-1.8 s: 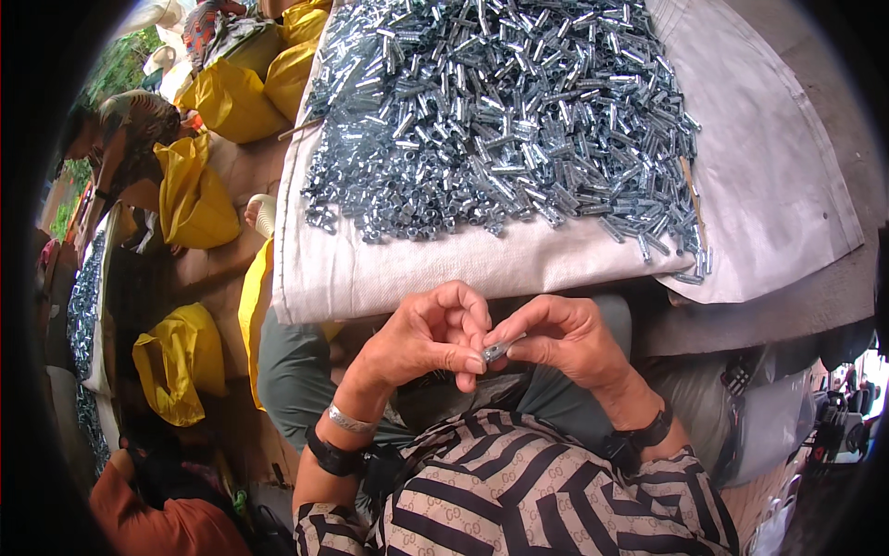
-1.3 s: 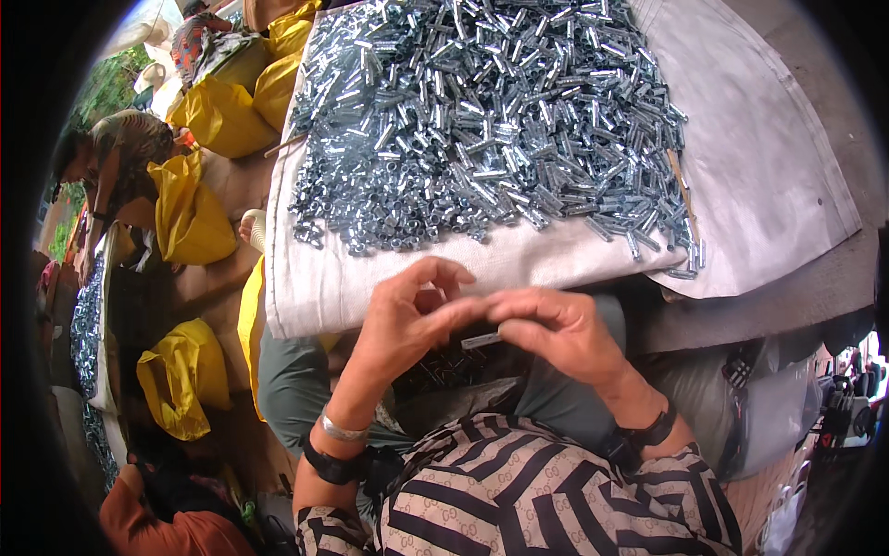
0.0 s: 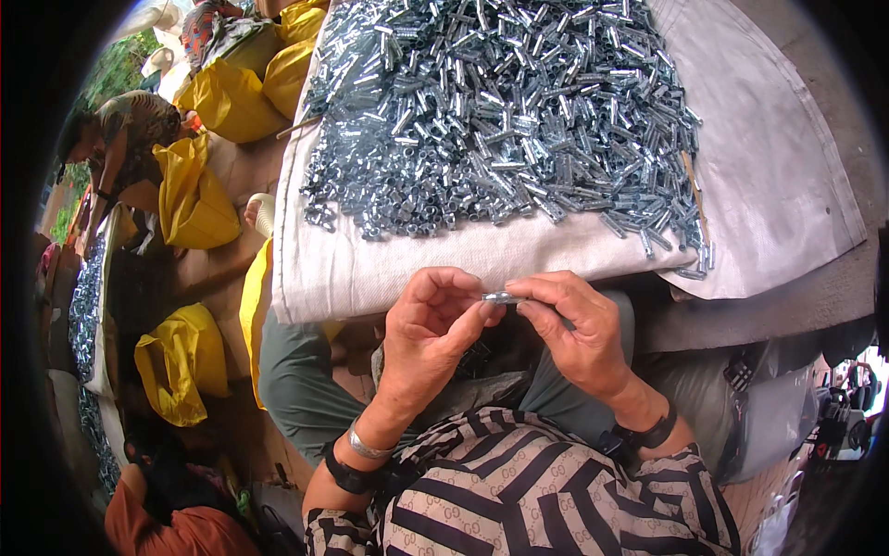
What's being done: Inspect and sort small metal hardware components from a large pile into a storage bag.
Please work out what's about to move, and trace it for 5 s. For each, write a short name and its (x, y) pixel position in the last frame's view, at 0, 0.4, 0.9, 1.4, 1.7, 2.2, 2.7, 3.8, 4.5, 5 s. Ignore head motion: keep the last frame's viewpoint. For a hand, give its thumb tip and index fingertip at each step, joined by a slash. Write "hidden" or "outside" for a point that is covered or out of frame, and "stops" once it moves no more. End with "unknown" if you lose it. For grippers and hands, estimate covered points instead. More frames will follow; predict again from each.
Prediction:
silver metal anchor sleeve: (501, 297) (504, 303) (512, 332) hidden hidden hidden hidden hidden hidden hidden
silver metal anchor sleeve: hidden hidden hidden (557, 213) (558, 250) (510, 281) (508, 290) (516, 300) hidden hidden
small silver cone nut: hidden hidden hidden hidden (498, 249) (483, 281) (489, 292) (497, 302) hidden hidden
left hand: (484, 308)/(474, 283) (485, 310)/(475, 287) (505, 330)/(503, 298) (501, 232)/(496, 223) (493, 257)/(497, 244) (479, 288)/(485, 272) (488, 302)/(489, 279) (487, 311)/(493, 289) (493, 270)/(482, 253) (511, 225)/(512, 218)
right hand: (526, 308)/(519, 287) (534, 312)/(520, 290) (529, 324)/(513, 306) (569, 226)/(570, 205) (559, 264)/(555, 231) (529, 291)/(530, 273) (531, 300)/(533, 287) (535, 312)/(532, 307) (565, 249)/(562, 232) (577, 240)/(575, 219)

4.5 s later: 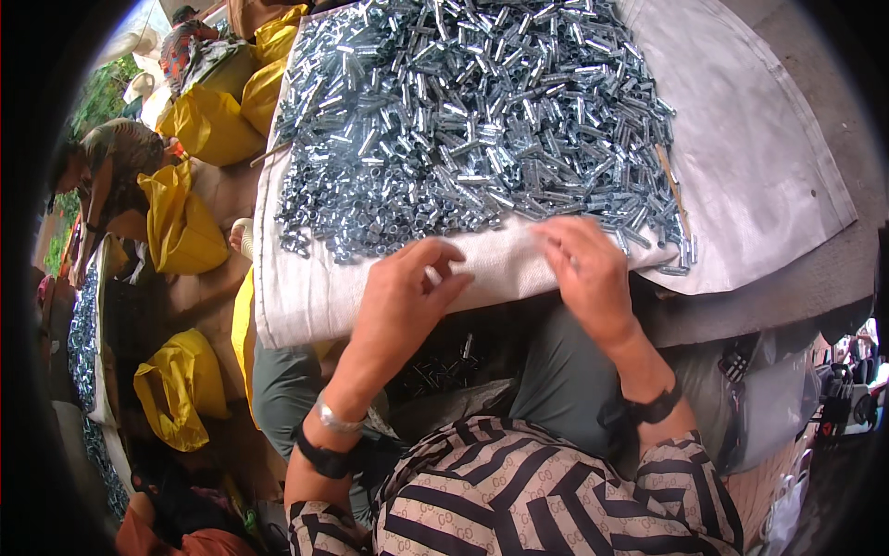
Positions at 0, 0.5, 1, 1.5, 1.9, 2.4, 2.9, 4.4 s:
silver metal anchor sleeve: hidden (538, 231) (526, 261) (477, 291) (472, 299) (471, 353) hidden hidden
silver metal anchor sleeve: hidden hidden hidden hidden hidden hidden (535, 204) (443, 316)
left hand: (468, 283)/(456, 267) (483, 237)/(484, 229) (452, 261)/(461, 240) (456, 303)/(453, 285) (454, 309)/(453, 290) (460, 364)/(458, 327) (408, 259)/(402, 246) (431, 328)/(415, 294)
right hand: (539, 257)/(535, 240) (553, 246)/(549, 225) (531, 264)/(536, 249) (496, 299)/(493, 280) (493, 308)/(493, 299) (488, 353)/(481, 338) (541, 217)/(545, 200) (468, 321)/(455, 303)

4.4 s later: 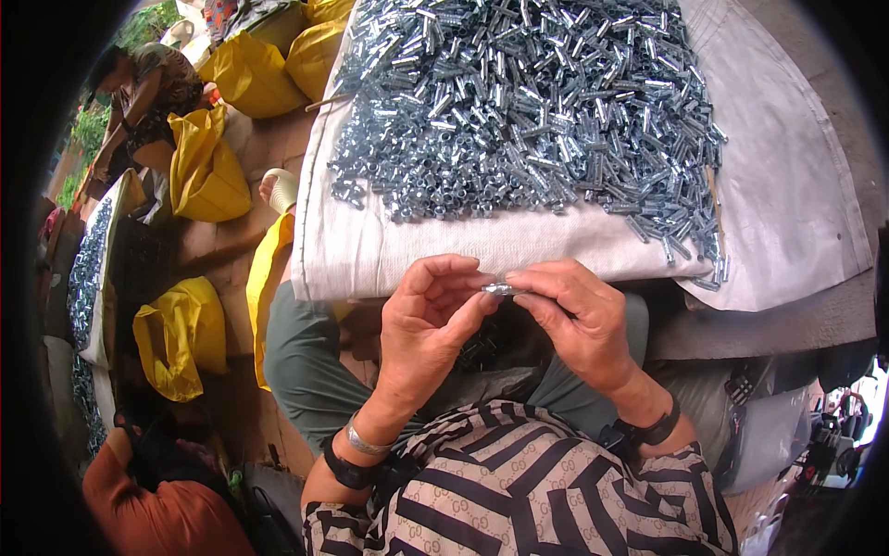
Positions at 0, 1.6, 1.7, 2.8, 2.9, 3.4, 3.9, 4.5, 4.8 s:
silver metal anchor sleeve: hidden (568, 191) (568, 198) (477, 339) (468, 348) (435, 397) (476, 384) hidden hidden
silver metal anchor sleeve: hidden hidden hidden hidden hidden hidden hidden (546, 186) (557, 214)
left hand: (485, 300)/(472, 263) (403, 223)/(400, 212) (402, 225)/(398, 215) (454, 351)/(447, 328) (448, 361)/(435, 334) (417, 411)/(395, 375) (466, 402)/(468, 355) (423, 228)/(420, 218) (444, 255)/(443, 239)
right hand: (526, 298)/(519, 277) (566, 206)/(570, 181) (568, 211)/(572, 188) (500, 354)/(497, 339) (494, 366)/(491, 351) (462, 405)/(453, 383) (500, 392)/(490, 377) (548, 196)/(550, 185) (560, 230)/(560, 214)

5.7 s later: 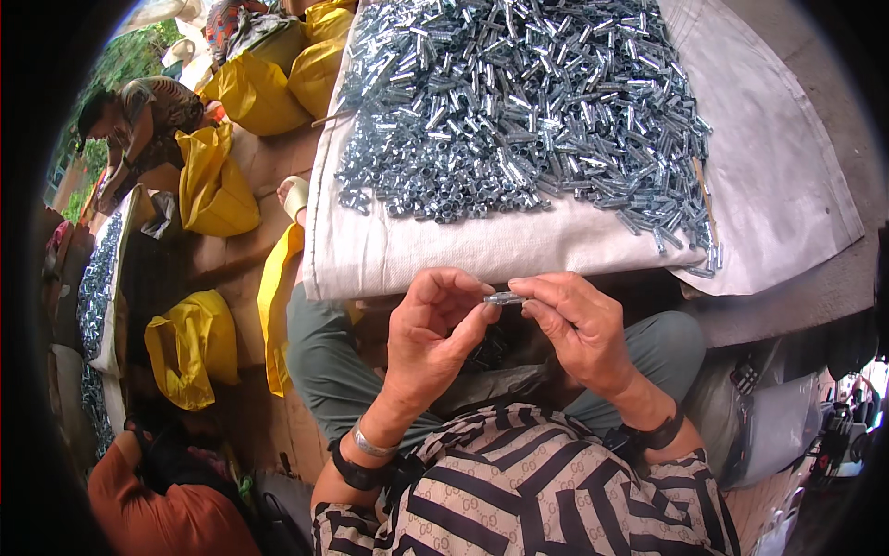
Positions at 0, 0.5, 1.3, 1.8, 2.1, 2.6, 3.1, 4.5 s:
silver metal anchor sleeve: (507, 297) (502, 349) hidden hidden hidden hidden hidden hidden
silver metal anchor sleeve: hidden hidden (526, 165) (528, 176) (522, 259) (500, 279) (498, 323) hidden
small silver cone nut: hidden hidden hidden (441, 241) (482, 273) (481, 282) (488, 330) hidden
left hand: (487, 309)/(476, 285) (491, 358)/(496, 318) (442, 229)/(434, 220) (434, 246)/(433, 230) (477, 281)/(470, 260) (480, 293)/(471, 268) (485, 338)/(487, 294) (475, 276)/(476, 264)
right hand: (530, 308)/(521, 285) (525, 342)/(501, 337) (534, 173)/(527, 165) (536, 194)/(533, 178) (528, 266)/(529, 243) (522, 290)/(520, 274) (517, 321)/(511, 310) (522, 264)/(523, 245)

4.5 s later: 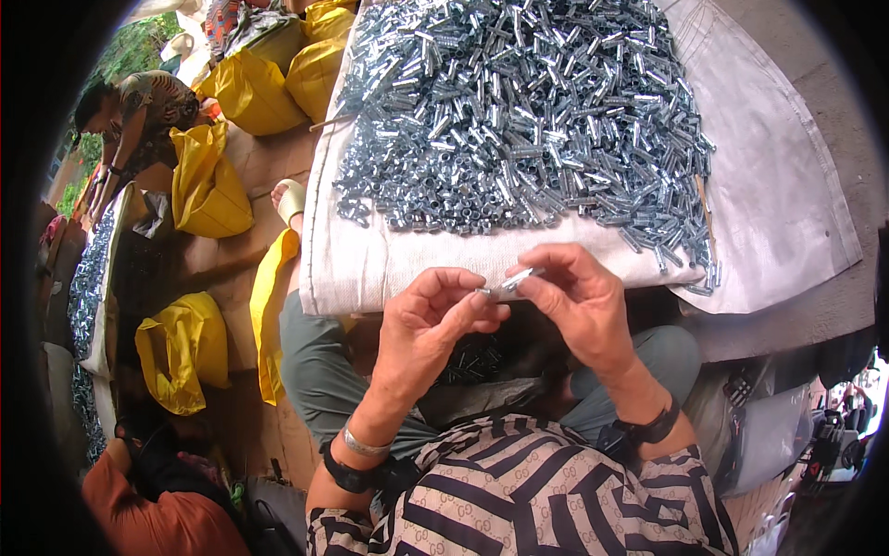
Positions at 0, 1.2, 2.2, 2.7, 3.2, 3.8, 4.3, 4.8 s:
silver metal anchor sleeve: (520, 278) (503, 331) hidden hidden hidden hidden hidden hidden
silver metal anchor sleeve: hidden hidden (548, 235) (524, 252) (519, 235) (508, 255) (513, 250) hidden
left hand: (478, 295)/(479, 281) (492, 335)/(489, 310) (457, 239)/(456, 230) (525, 275)/(516, 281) (518, 249)/(524, 272) (508, 274)/(521, 302) (493, 290)/(495, 313) (447, 232)/(451, 219)
right hand: (528, 285)/(529, 265) (523, 331)/(522, 315) (553, 234)/(544, 215) (534, 247)/(525, 227) (538, 241)/(530, 222) (524, 284)/(517, 263) (528, 285)/(508, 262) (576, 198)/(572, 181)

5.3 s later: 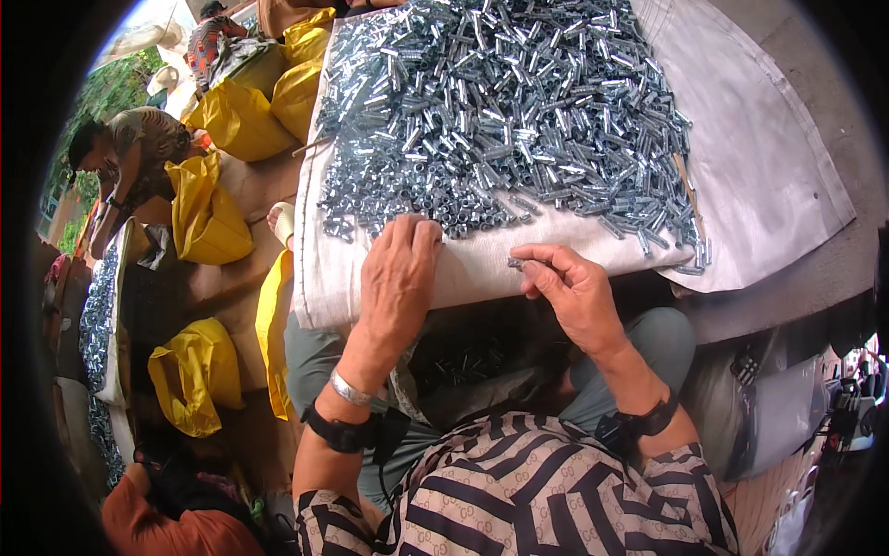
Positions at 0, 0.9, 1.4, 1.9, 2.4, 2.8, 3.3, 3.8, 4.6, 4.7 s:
silver metal anchor sleeve: (518, 263) (481, 300) (494, 354) hidden hidden hidden hidden hidden hidden hidden
silver metal anchor sleeve: hidden hidden hidden hidden (516, 257) (500, 289) (486, 303) (490, 322) hidden hidden
silver metal anchor sleeve: hidden hidden hidden hidden (551, 300) (538, 325) (540, 335) (542, 345) (521, 357) (513, 352)
left hand: (437, 247)/(434, 237) (471, 312)/(454, 282) (484, 343)/(484, 306) (461, 239)/(451, 233) (462, 266)/(454, 254) (478, 305)/(483, 285) (472, 312)/(471, 295) (477, 331)/(469, 300) (468, 363)/(456, 342) (492, 373)/(480, 350)
right hand: (529, 267)/(517, 255) (501, 306)/(491, 291) (513, 341)/(496, 332) (528, 202)/(528, 200) (527, 267)/(516, 260) (518, 298)/(507, 278) (509, 311)/(497, 292) (514, 326)/(497, 309) (493, 330)/(482, 316) (493, 314)/(481, 306)

